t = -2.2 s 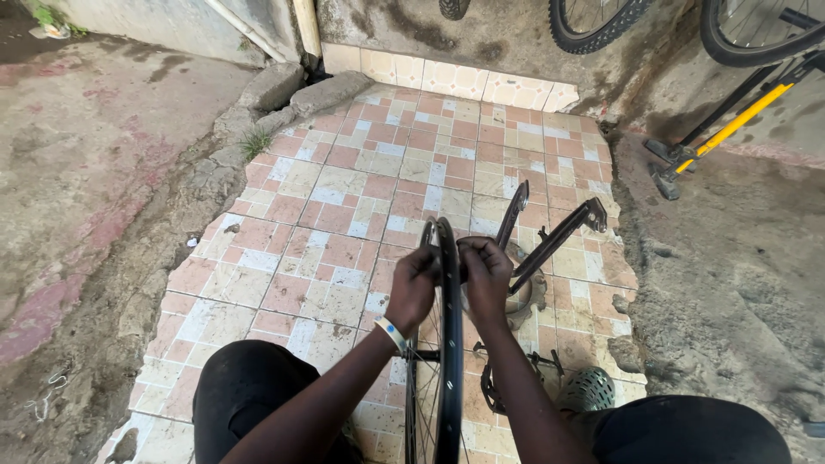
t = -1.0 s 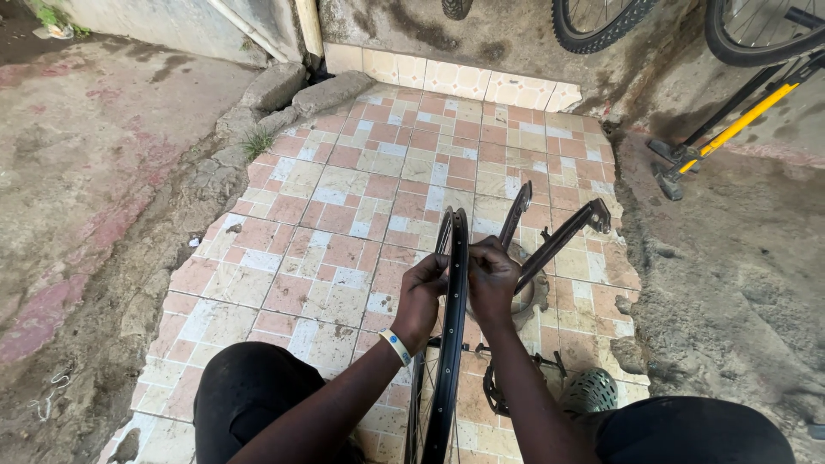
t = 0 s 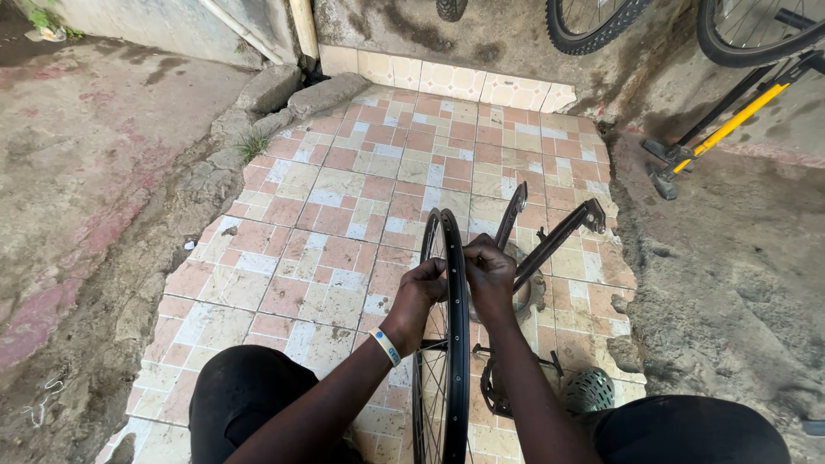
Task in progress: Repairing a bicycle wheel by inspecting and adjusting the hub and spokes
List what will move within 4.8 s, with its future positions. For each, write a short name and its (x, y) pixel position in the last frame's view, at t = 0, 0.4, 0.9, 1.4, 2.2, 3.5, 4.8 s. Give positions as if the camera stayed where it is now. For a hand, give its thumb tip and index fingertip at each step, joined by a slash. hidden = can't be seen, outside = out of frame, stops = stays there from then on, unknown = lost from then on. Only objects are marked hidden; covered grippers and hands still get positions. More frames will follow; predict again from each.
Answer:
left hand: (445, 289)/(459, 275) (443, 261)/(450, 269) (428, 268)/(437, 262) (447, 276)/(454, 273) (442, 275)/(454, 270) (455, 276)/(460, 275) (446, 246)/(456, 244)

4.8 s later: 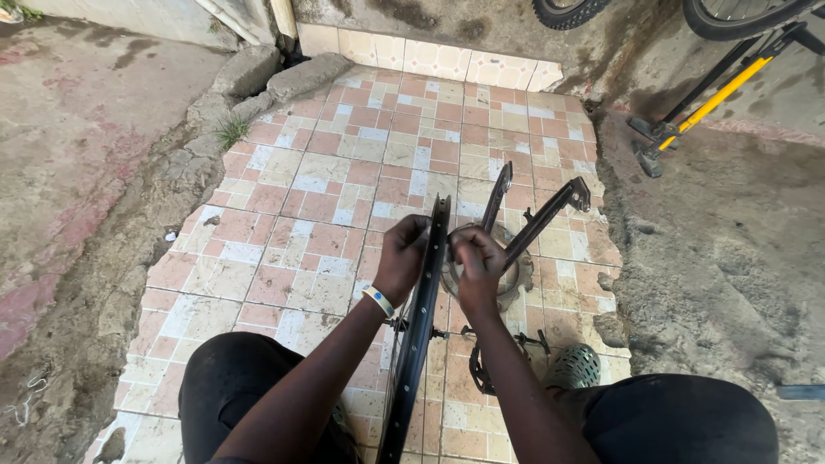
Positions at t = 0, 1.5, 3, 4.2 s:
black spoked bicycle wheel without tire: (415, 330) (437, 316) (417, 332) (422, 332)
left hand: (430, 230)/(440, 227) (450, 256)/(453, 259) (437, 256)/(448, 245) (432, 262)/(451, 252)

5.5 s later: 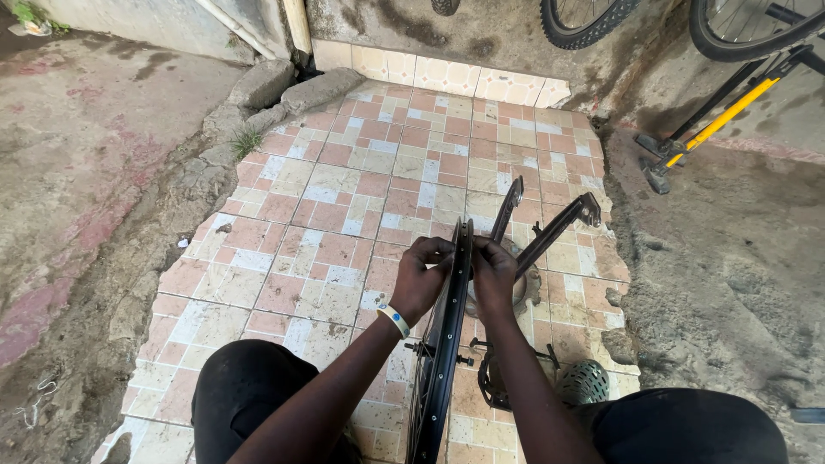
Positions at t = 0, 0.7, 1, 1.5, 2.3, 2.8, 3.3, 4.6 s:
left hand: (452, 256)/(458, 252) (452, 277)/(467, 265) (454, 273)/(468, 264) (449, 275)/(467, 263) (441, 248)/(453, 253) (444, 256)/(448, 248) (454, 273)/(463, 265) (448, 253)/(448, 244)

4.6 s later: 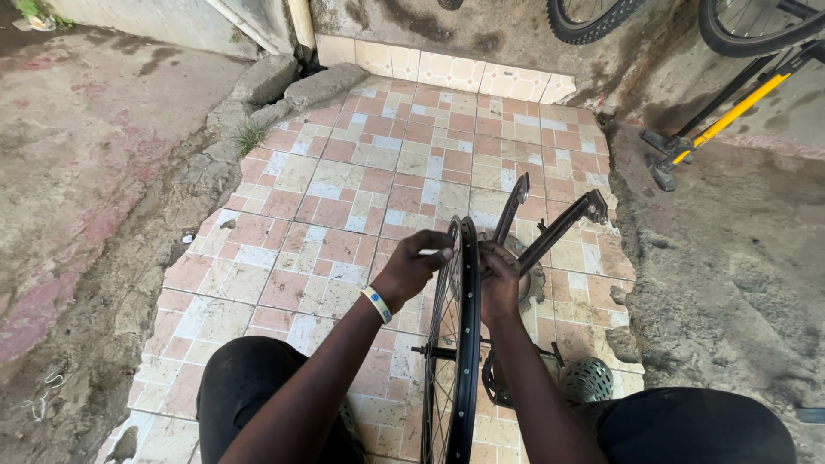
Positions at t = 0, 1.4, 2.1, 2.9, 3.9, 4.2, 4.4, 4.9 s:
black spoked bicycle wheel without tire: (451, 352) (454, 351) (443, 351) (457, 342) (448, 321) (448, 320) (444, 322) (438, 333)
left hand: (453, 249)/(453, 241) (456, 270)/(468, 261) (438, 249)/(446, 245) (459, 267)/(470, 259) (454, 265)/(463, 261) (454, 262)/(463, 258) (442, 248)/(452, 246) (448, 256)/(457, 251)
right hand: (480, 254)/(479, 252) (467, 246)/(469, 251) (460, 256)/(461, 264) (472, 242)/(465, 246) (473, 245)/(467, 252) (474, 245)/(466, 249) (471, 255)/(465, 255) (472, 235)/(467, 235)

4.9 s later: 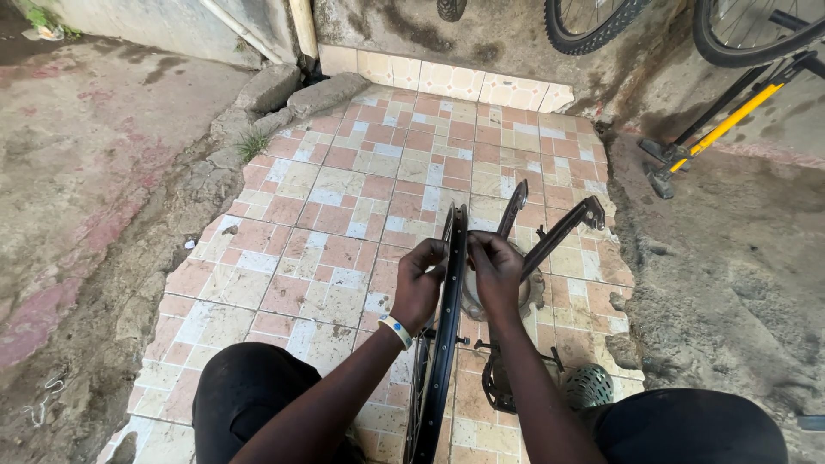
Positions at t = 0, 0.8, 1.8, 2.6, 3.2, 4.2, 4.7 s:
black spoked bicycle wheel without tire: (438, 336) (449, 339) (438, 346) (453, 349) (447, 351) (454, 344) (459, 347)
left hand: (448, 261)/(457, 256) (462, 272)/(467, 268) (436, 246)/(441, 243) (455, 271)/(462, 268) (453, 273)/(463, 269) (459, 269)/(463, 265) (465, 273)/(467, 273)
right hand: (472, 240)/(467, 240) (463, 247)/(467, 258) (466, 244)/(460, 244) (463, 253)/(461, 258) (461, 255)/(465, 260) (473, 255)/(467, 249) (463, 257)/(461, 258)

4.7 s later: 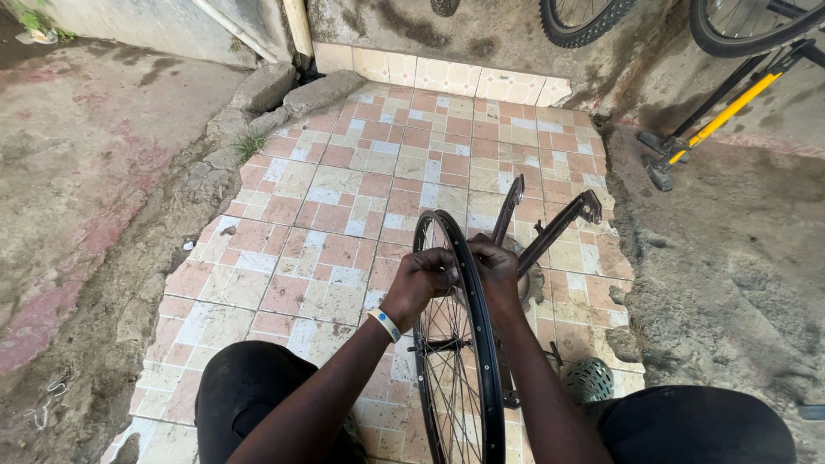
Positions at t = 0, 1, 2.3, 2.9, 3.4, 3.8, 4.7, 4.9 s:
black spoked bicycle wheel without tire: (456, 343) (436, 349) (437, 336) (433, 344) (441, 348) (440, 348) (441, 353) (435, 353)
left hand: (461, 269)/(463, 269) (440, 245)/(445, 243) (425, 236)/(431, 239) (445, 253)/(458, 254) (452, 278)/(469, 265) (451, 273)/(466, 267) (451, 254)/(446, 245) (443, 253)/(451, 246)

